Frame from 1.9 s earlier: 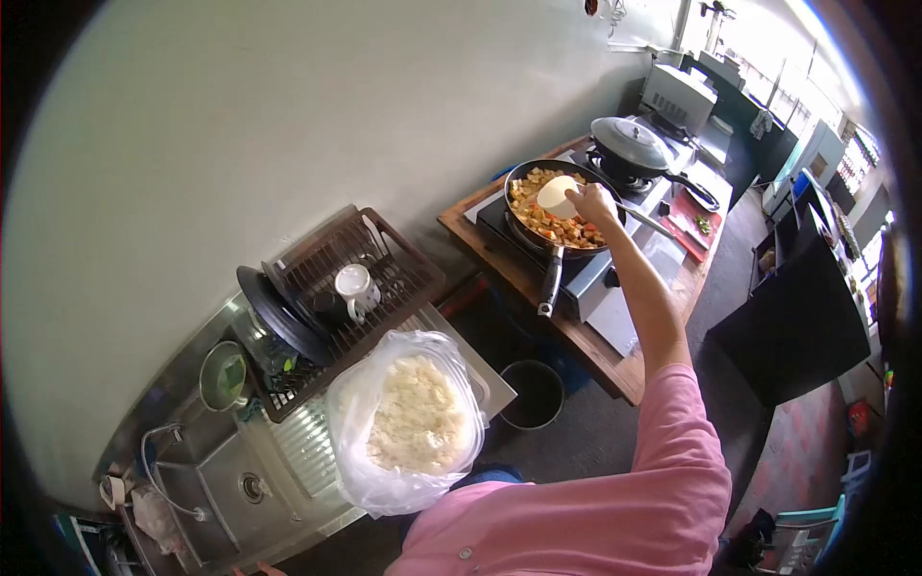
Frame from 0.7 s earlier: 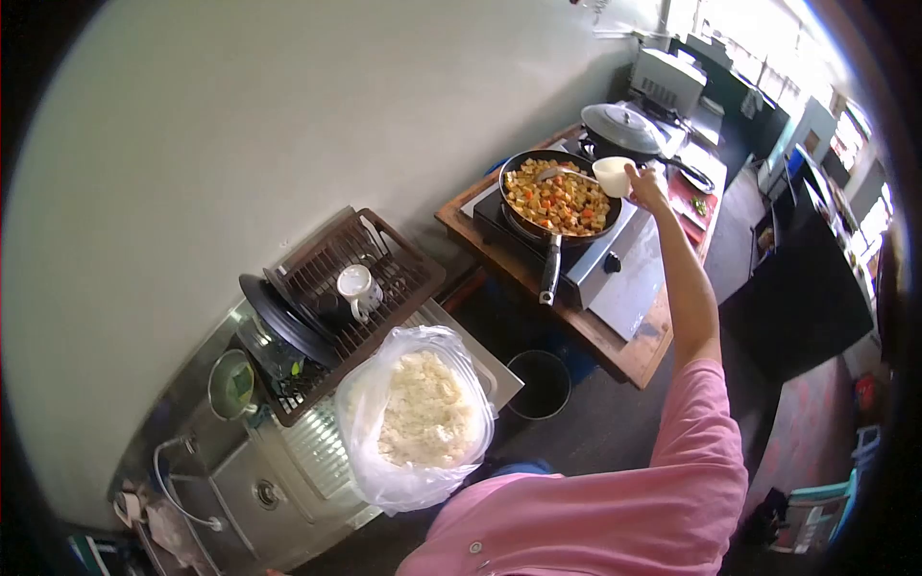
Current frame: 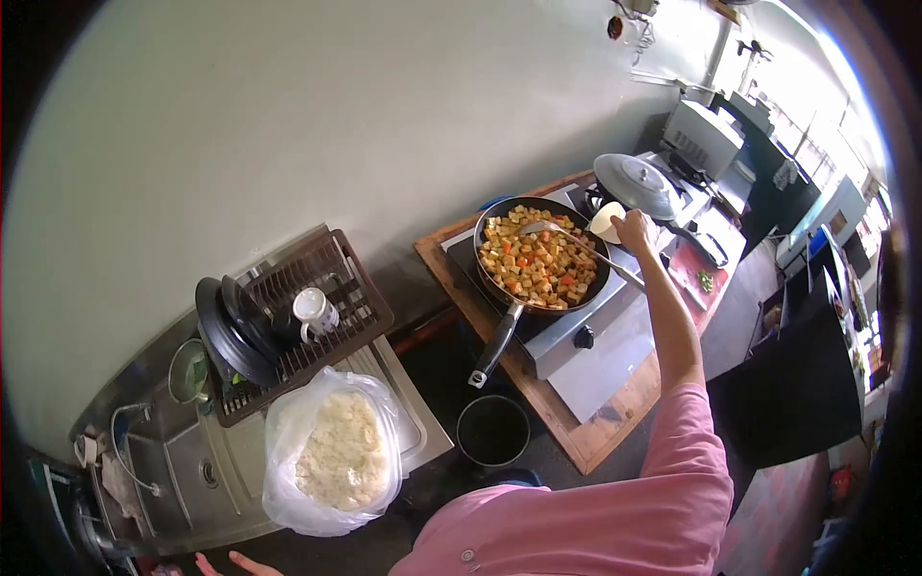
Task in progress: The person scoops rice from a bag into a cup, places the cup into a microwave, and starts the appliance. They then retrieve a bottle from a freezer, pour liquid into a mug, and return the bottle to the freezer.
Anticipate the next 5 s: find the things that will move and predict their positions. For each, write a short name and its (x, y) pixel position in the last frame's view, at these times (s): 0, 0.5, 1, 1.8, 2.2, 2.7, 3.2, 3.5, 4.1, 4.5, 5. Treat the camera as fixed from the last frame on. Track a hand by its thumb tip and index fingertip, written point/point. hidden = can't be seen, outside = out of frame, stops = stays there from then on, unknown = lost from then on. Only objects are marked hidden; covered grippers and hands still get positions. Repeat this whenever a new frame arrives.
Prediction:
white plastic cup with handle: (606, 222) (540, 196) (579, 189) (488, 385) (353, 452) (337, 462) (338, 461) (346, 457) (538, 365) (532, 354) (525, 359)
long metal spatula: (588, 249) (588, 249) (588, 249) (588, 249) (588, 249) (588, 249) (588, 249) (588, 249) (607, 246) (633, 278) (570, 239)
left hand: (234, 553)/(199, 560) outside (250, 565)/(218, 574) (500, 418)/(474, 413) (374, 481)/(351, 485) (357, 487)/(335, 492) (360, 486)/(337, 490) (370, 483)/(348, 488) (535, 396)/(515, 377) (529, 386)/(515, 365) (515, 387)/(498, 370)
right hand: (611, 218)/(626, 224) (542, 196)/(559, 197) (581, 199)/(591, 194) (582, 344)/(590, 339) (588, 338)/(592, 340) (592, 336)/(591, 341) (592, 335)/(594, 335) (594, 338)/(599, 334) (648, 285)/(640, 261) (675, 313)/(668, 290) (610, 279)/(599, 252)

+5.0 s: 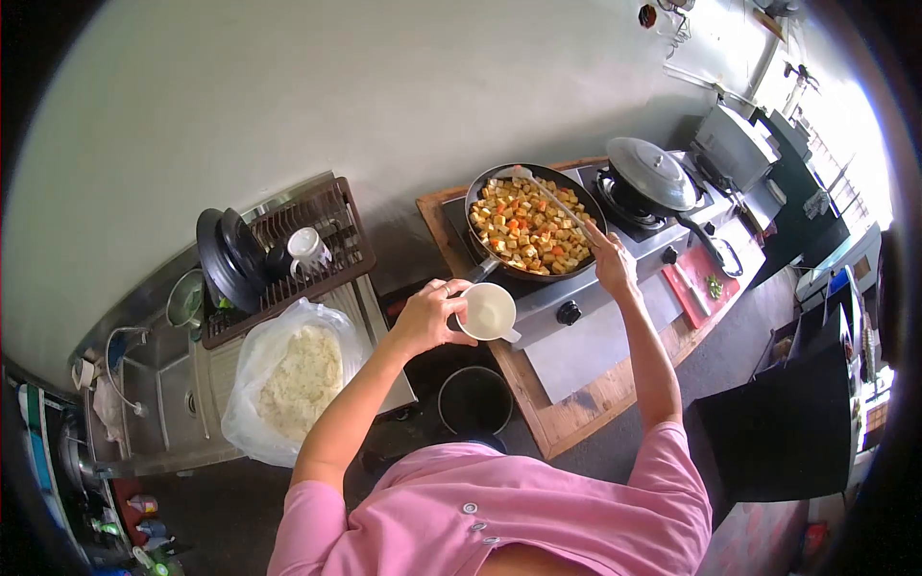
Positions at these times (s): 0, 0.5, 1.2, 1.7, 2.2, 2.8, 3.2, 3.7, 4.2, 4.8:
white plastic cup with handle: (487, 312) (481, 312) (375, 389) (340, 396) (290, 364) (268, 371) (260, 371) (268, 380) (284, 381) (294, 364)
long metal spatula: (560, 204) (582, 214) (595, 225) (585, 261) stops
left hand: (473, 340)/(457, 319) (471, 341)/(451, 321) (391, 420)/(362, 414) (358, 426)/(329, 421) (262, 410)/(251, 382) (243, 403)/(241, 369) stops
right hand: (599, 252)/(590, 221) (609, 263)/(606, 237) (620, 272)/(620, 241) (355, 391)/(358, 389) (300, 385)/(288, 343) (286, 387)/(263, 354) (277, 386)/(253, 347) (284, 395)/(260, 353) (292, 400)/(276, 355) (304, 382)/(288, 338)

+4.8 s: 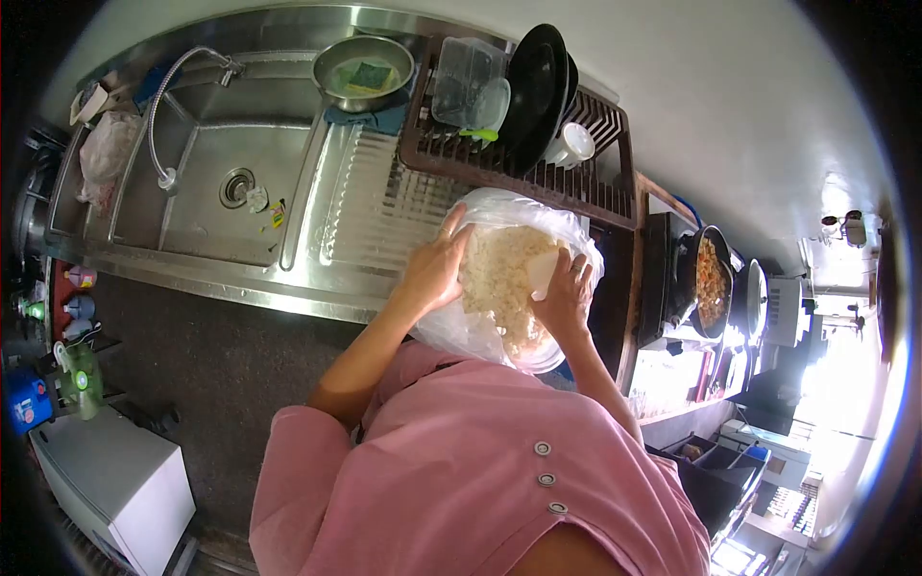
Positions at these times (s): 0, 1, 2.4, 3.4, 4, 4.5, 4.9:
white plastic cup with handle: (543, 272) (523, 263) (537, 267) (556, 282) (552, 293) stops
left hand: (445, 275)/(466, 227) (450, 277)/(466, 230) (455, 271)/(470, 227) (537, 305)/(541, 281) (540, 288)/(537, 287) (553, 286)/(566, 277) (533, 286)/(537, 280)
right hand: (536, 293)/(565, 247) (512, 275)/(526, 241) (532, 277)/(536, 256) (583, 266)/(567, 260) (573, 280)/(558, 273) stops

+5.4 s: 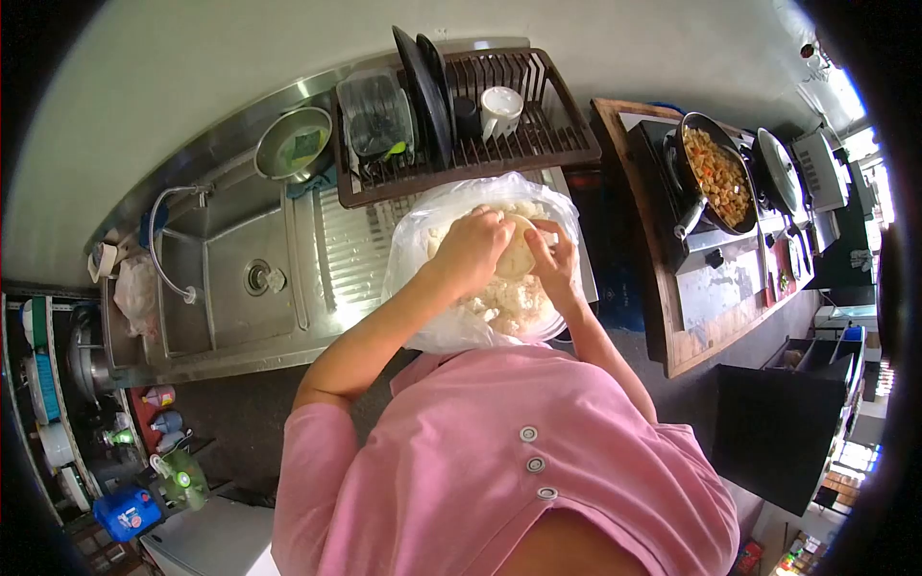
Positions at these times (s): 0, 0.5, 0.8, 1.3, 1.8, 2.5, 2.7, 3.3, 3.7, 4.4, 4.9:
white plastic cup with handle: (513, 248) (473, 257) (489, 252) (516, 237) (501, 237) (495, 243) (499, 242) (521, 243) (484, 258) (473, 268) (462, 254)
white spatula with green handle: (396, 150) (396, 150) (396, 150) (396, 150) (396, 150) (396, 150) (396, 150) (396, 150) (396, 150) (392, 140) (548, 204)
left hand: (498, 245)/(503, 235) (425, 267)/(428, 267) (429, 263)/(437, 261) (449, 269)/(459, 256) (413, 250)/(396, 214) (412, 255)/(401, 222) (413, 256)/(403, 224) (485, 271)/(464, 240) (479, 271)/(457, 237) (456, 252)/(453, 243) (460, 272)/(446, 223)
right hand: (528, 233)/(530, 225) (477, 288)/(474, 239) (495, 281)/(506, 226) (517, 260)/(526, 211) (504, 262)/(500, 217) (502, 260)/(492, 230) (502, 260)/(492, 231) (535, 236)/(523, 221) (491, 186)/(487, 163) (397, 119)/(401, 116) (614, 208)/(583, 192)

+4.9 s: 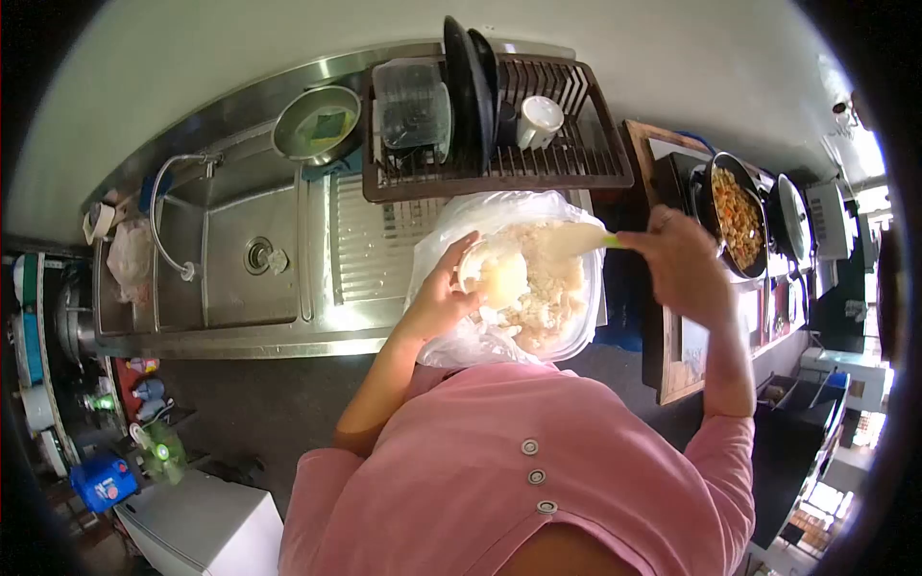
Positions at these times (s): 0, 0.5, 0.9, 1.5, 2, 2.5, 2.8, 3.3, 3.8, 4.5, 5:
white plastic cup with handle: (493, 274) (498, 270) (515, 263) (518, 256) (476, 244) (471, 244) (466, 241) (472, 242) (517, 257) (480, 239) (472, 232)
white spatula with green handle: (591, 239) (573, 259) (539, 271) (548, 254) (569, 253) (546, 257) (543, 267) (554, 268) (573, 244) (562, 305) (566, 283)
left hand: (489, 292)/(479, 237) (492, 267)/(471, 236) (510, 275)/(485, 236) (507, 270)/(486, 235) (465, 248)/(443, 225) (457, 250)/(448, 233) (451, 248)/(440, 232) (460, 251)/(444, 229) (499, 258)/(492, 238) (466, 244)/(452, 223) (454, 236)/(444, 220)
right hand: (655, 256)/(627, 233) (603, 290)/(591, 259) (578, 311)/(562, 268) (585, 292)/(573, 250) (587, 270)/(584, 256) (564, 276)/(566, 272) (553, 279)/(559, 280) (564, 264)/(571, 269) (595, 260)/(595, 250) (590, 320)/(580, 302) (595, 294)/(585, 284)

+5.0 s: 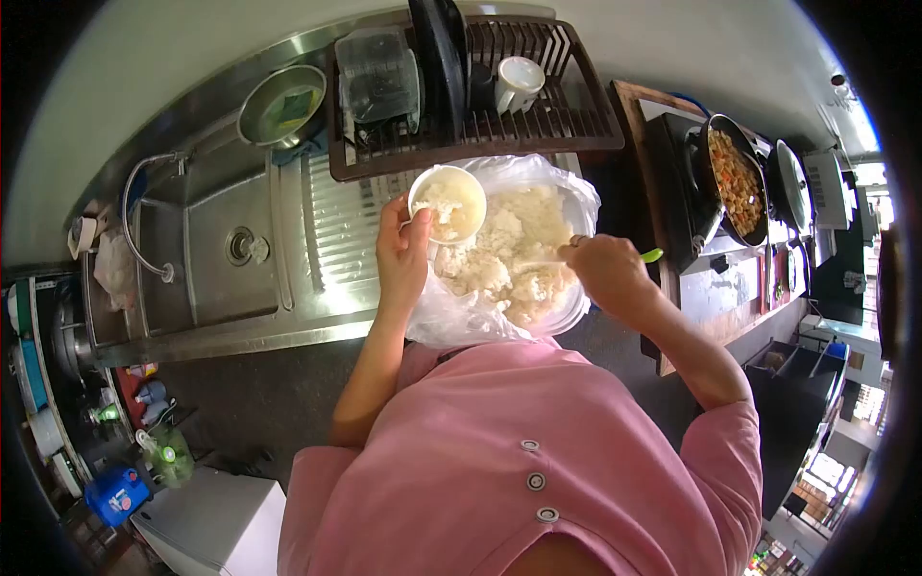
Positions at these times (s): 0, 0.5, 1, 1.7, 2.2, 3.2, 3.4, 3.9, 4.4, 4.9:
white plastic cup with handle: (447, 204) (445, 204) (445, 202) (444, 199) (457, 189) (453, 186) (453, 185) (445, 206) (484, 236) (502, 237)
white spatula with green handle: (555, 255) (550, 232) (545, 225) (545, 212) (523, 218) (522, 216) (521, 225) (550, 228) (551, 212) (532, 242)
left hand: (426, 211)/(415, 194) (425, 210)/(413, 193) (423, 208)/(414, 194) (423, 204)/(414, 189) (438, 195)/(428, 180) (436, 194)/(423, 175) (436, 192)/(423, 174) (424, 213)/(408, 191) (469, 241)/(455, 215) (495, 258)/(472, 212)
right hand: (587, 265)/(575, 255) (568, 245)/(562, 237) (558, 240)/(555, 223) (563, 226)/(565, 218) (543, 236)/(546, 225) (544, 224)/(542, 218) (543, 233)/(541, 225) (563, 236)/(572, 230) (580, 244)/(572, 223) (576, 276)/(559, 228)

